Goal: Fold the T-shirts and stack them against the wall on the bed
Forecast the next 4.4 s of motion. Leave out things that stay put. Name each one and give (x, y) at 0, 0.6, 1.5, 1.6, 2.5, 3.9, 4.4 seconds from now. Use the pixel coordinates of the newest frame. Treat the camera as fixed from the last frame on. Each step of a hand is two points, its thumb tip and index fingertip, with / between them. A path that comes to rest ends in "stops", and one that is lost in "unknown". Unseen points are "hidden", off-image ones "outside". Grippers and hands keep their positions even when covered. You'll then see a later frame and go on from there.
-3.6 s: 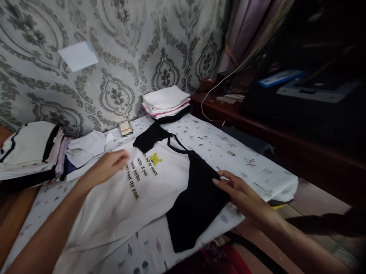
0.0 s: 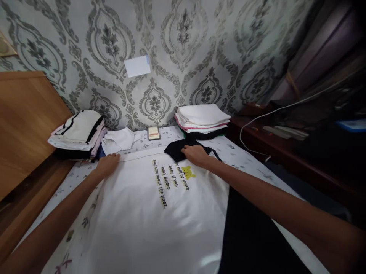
white T-shirt with black sleeves and yellow print: (169, 199) (169, 202) (169, 194) (170, 194) (168, 194) (166, 197) (168, 191)
left hand: (114, 160)/(119, 160) (113, 150)/(114, 151) (147, 159)/(147, 152) (137, 155)/(137, 149) (116, 171)/(110, 163) (112, 209)/(112, 187) (120, 157)/(123, 150)
right hand: (188, 153)/(183, 153) (187, 150)/(182, 151) (166, 154)/(163, 147) (172, 146)/(171, 141) (188, 151)/(188, 145) (175, 191)/(169, 180) (171, 135)/(169, 132)

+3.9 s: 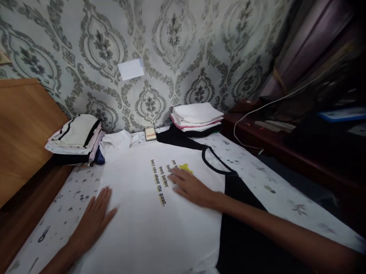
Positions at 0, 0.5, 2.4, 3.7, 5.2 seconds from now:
white T-shirt with black sleeves and yellow print: (166, 196) (167, 189) (167, 202) stops
left hand: (113, 210)/(112, 189) (118, 159)/(121, 152) unknown
right hand: (174, 189)/(167, 178) (168, 135)/(165, 132) (200, 145)/(201, 146) (211, 179)/(200, 177) (206, 145)/(205, 149)

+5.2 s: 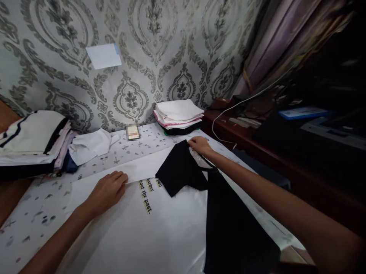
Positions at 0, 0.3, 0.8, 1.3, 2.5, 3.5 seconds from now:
left hand: (123, 183)/(125, 186) (128, 182)/(130, 184) (133, 174)/(131, 163) (94, 182)/(91, 173) (162, 187)/(168, 191) (133, 182)/(126, 167)
right hand: (189, 143)/(188, 147) (185, 142)/(185, 142) (166, 155)/(164, 147) (164, 158)/(163, 149) (208, 179)/(203, 186) (171, 157)/(170, 149)

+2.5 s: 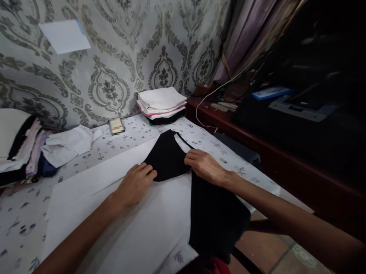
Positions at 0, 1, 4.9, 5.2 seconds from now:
white T-shirt with black sleeves and yellow print: (142, 194) (143, 194) (144, 173) (140, 172)
left hand: (148, 176)/(154, 179) (118, 176)/(110, 162) (90, 190)/(91, 183) (161, 142)/(160, 144)
right hand: (191, 163)/(187, 169) (157, 147)/(155, 139) (199, 152)/(202, 157) (201, 152)/(201, 157)

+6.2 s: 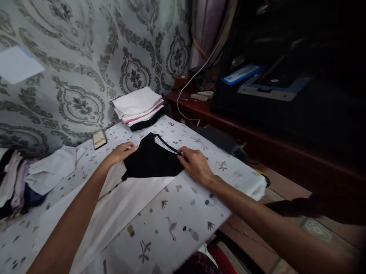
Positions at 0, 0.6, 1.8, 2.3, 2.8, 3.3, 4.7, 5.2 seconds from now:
white T-shirt with black sleeves and yellow print: (124, 183) (123, 186) (121, 189) (108, 197) (103, 199) (103, 200) (98, 201) (88, 210)
left hand: (138, 149)/(135, 150) (135, 159)/(136, 154) (77, 202)/(83, 199) (40, 253)/(37, 257) (20, 256)/(28, 250) (27, 259)/(39, 256) (24, 264)/(29, 261) outside/(34, 267)
right hand: (180, 156)/(177, 154) (189, 147)/(185, 144) (142, 161)/(139, 154) (100, 213)/(93, 200) (77, 268)/(71, 260) outside (35, 244)/(30, 250) (18, 254)/(18, 259)

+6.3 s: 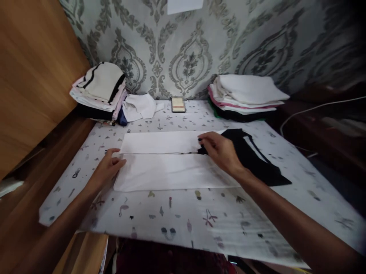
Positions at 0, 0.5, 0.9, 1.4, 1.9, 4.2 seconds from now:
left hand: (128, 158)/(122, 151) (129, 158)/(124, 152) (130, 158)/(127, 155) (122, 158)/(121, 152) (127, 160)/(122, 157) (117, 160)/(115, 157)
right hand: (204, 141)/(197, 138) (225, 153)/(221, 146) (253, 136)/(247, 136) (238, 138)/(239, 139) (240, 144)/(241, 139) unknown

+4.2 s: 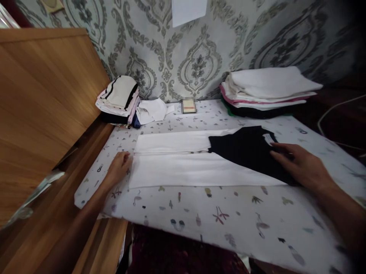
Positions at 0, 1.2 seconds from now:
left hand: (132, 158)/(130, 155) (151, 166)/(154, 155)

